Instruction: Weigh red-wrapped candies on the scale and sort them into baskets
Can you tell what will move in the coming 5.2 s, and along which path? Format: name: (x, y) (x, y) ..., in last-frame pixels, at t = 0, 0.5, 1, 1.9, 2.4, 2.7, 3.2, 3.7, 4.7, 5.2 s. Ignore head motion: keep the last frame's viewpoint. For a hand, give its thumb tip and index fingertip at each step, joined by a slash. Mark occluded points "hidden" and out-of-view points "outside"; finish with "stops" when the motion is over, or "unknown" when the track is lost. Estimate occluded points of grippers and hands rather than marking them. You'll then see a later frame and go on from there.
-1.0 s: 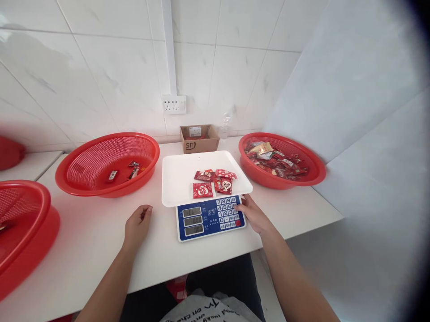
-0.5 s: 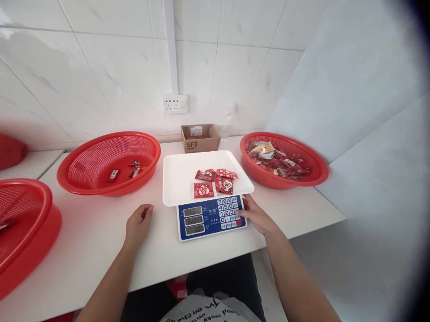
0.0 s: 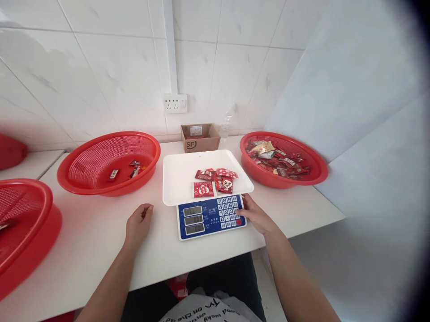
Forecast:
handful of red candies: (211, 182) (211, 182) (211, 182) (211, 182) (202, 183) (202, 181) (207, 169) (200, 174) (202, 176) (201, 179)
right hand: (236, 211)/(234, 194) (237, 211)/(234, 193) (235, 204)/(233, 194) (237, 186)/(236, 173) (195, 190)/(192, 177) (196, 185)/(194, 173) (200, 173)/(202, 164) (191, 180)/(193, 170) (195, 181)/(198, 173) (193, 185)/(195, 173)

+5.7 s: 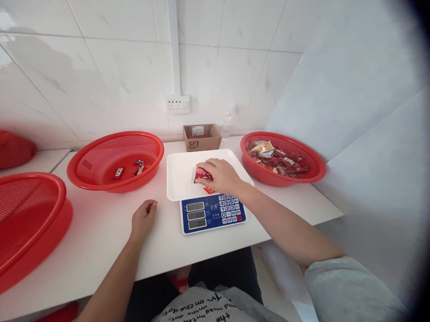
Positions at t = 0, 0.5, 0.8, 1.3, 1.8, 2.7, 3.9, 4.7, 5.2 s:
red plastic basket: (116, 161) (116, 161) (116, 161) (116, 161) (116, 161) (116, 161) outside outside outside
red plastic basket: (30, 225) (30, 225) (30, 225) (30, 225) (30, 225) (30, 225) (30, 225) (110, 165) (115, 167)
handful of red candies: (204, 175) (203, 178) (200, 183) (202, 182) (202, 182) (202, 182) (202, 182) (202, 182) (212, 180)
dark red packet with white emblem: hidden hidden hidden (226, 180) (229, 176) (284, 207) (275, 210) (272, 210) (274, 217)
left hand: (156, 203)/(157, 205) (155, 204)/(157, 205) (156, 203)/(157, 205) (155, 203)/(157, 206) (155, 203)/(156, 206) (102, 205)/(99, 200) (41, 189)/(69, 179) (143, 184)/(144, 175) (224, 188)/(223, 175)
right hand: (196, 181)/(197, 169) (197, 180)/(197, 166) (198, 184)/(196, 169) (221, 186)/(215, 171) (225, 169)/(223, 159) (288, 200)/(279, 190) (274, 201)/(271, 192) (272, 201)/(270, 192) (275, 204)/(272, 195)

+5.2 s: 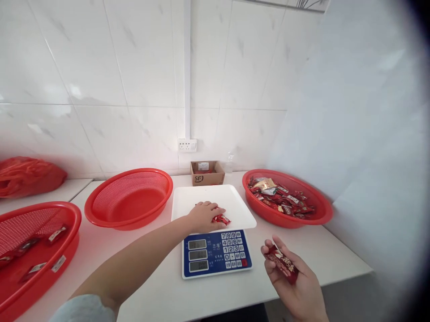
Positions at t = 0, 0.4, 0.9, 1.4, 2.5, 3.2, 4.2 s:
handful of red candies: (215, 216) (204, 203) (147, 204) stops
dark red packet with white emblem: (282, 264) (282, 263) (279, 260) (281, 263) hidden (207, 218) (207, 218)
small bright red candy: hidden (208, 217) (208, 217) (213, 216) hidden (138, 214) (138, 214)
small dark red candy: (224, 220) (224, 220) (224, 220) (227, 202) (141, 189) stops
left hand: (226, 225)/(226, 211) (216, 201)/(211, 202) (160, 178)/(155, 182) (231, 216)/(231, 202) (151, 212)/(152, 206) (164, 239)/(162, 238) (165, 243)/(165, 243)
right hand: (277, 247)/(274, 237) (279, 250)/(275, 241) (275, 247)/(272, 239) (279, 248)/(275, 240) (235, 218)/(234, 210) (271, 205)/(271, 202) (283, 195)/(282, 185)

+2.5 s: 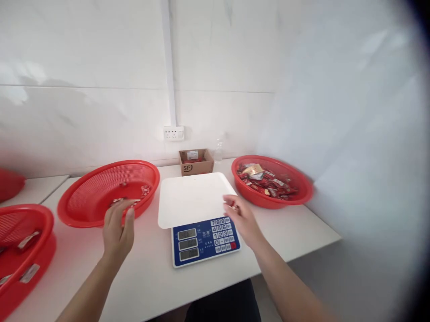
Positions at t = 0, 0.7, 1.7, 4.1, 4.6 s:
left hand: (132, 207)/(135, 201) (152, 233)/(151, 231) (154, 236)/(154, 236) unknown
right hand: (223, 206)/(222, 198) (258, 190)/(258, 187) (269, 180)/(268, 170) unknown

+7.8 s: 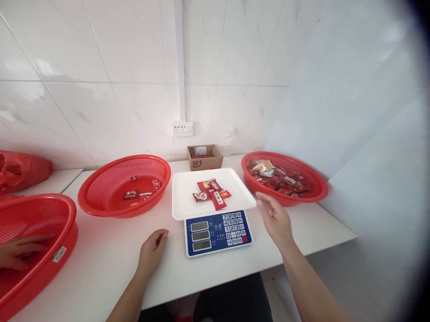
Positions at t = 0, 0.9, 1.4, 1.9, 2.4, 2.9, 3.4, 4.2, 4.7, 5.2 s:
dark red packet with white emblem: (201, 197) (201, 197) (201, 197) (201, 197) (201, 197) (203, 196) (200, 192) (201, 206) (206, 198) (207, 201)
long red packet with white label: (218, 199) (218, 199) (218, 199) (218, 199) (218, 199) (218, 200) (223, 192) (215, 191) (216, 195) (216, 196)
left hand: (167, 233)/(168, 234) (165, 231)/(165, 230) (164, 230)/(164, 231) (161, 226)/(162, 228) (173, 211)/(175, 209) (202, 201)/(207, 195) (193, 190)/(200, 191) (202, 202)/(207, 202) (197, 202)/(200, 194) (206, 197)/(208, 192)
right hand: (258, 201)/(256, 194) (267, 233)/(263, 228) (265, 233)/(262, 229) (265, 232)/(265, 228) (250, 207)/(250, 201) (220, 201)/(220, 198) (229, 193)/(223, 190) (203, 205)/(208, 214) (223, 198)/(209, 188) (219, 193)/(217, 185)

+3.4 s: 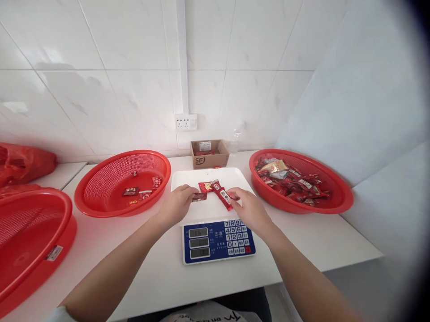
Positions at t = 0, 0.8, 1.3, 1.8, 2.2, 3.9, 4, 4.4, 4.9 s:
red plastic basket: (32, 243) (32, 243) (32, 243) (32, 243) (32, 243) hidden (37, 183) stops
red plastic basket: (124, 183) (124, 183) (124, 183) (124, 183) (124, 183) (124, 183) (124, 183) (108, 214) (19, 275)
dark red packet with white emblem: (199, 197) (199, 215) (206, 204) stops
long red packet with white label: (225, 198) (215, 200) (217, 201) (218, 199) (219, 200) stops
left hand: (191, 194)/(199, 195) (199, 213)/(206, 211) (195, 209)/(199, 199) (207, 202)/(209, 195) (204, 206)/(208, 197) unknown
right hand: (232, 199)/(226, 195) (200, 214)/(207, 224) (224, 204)/(210, 192) (221, 197)/(220, 187) (227, 206)/(223, 194) (263, 227)/(261, 225) stops

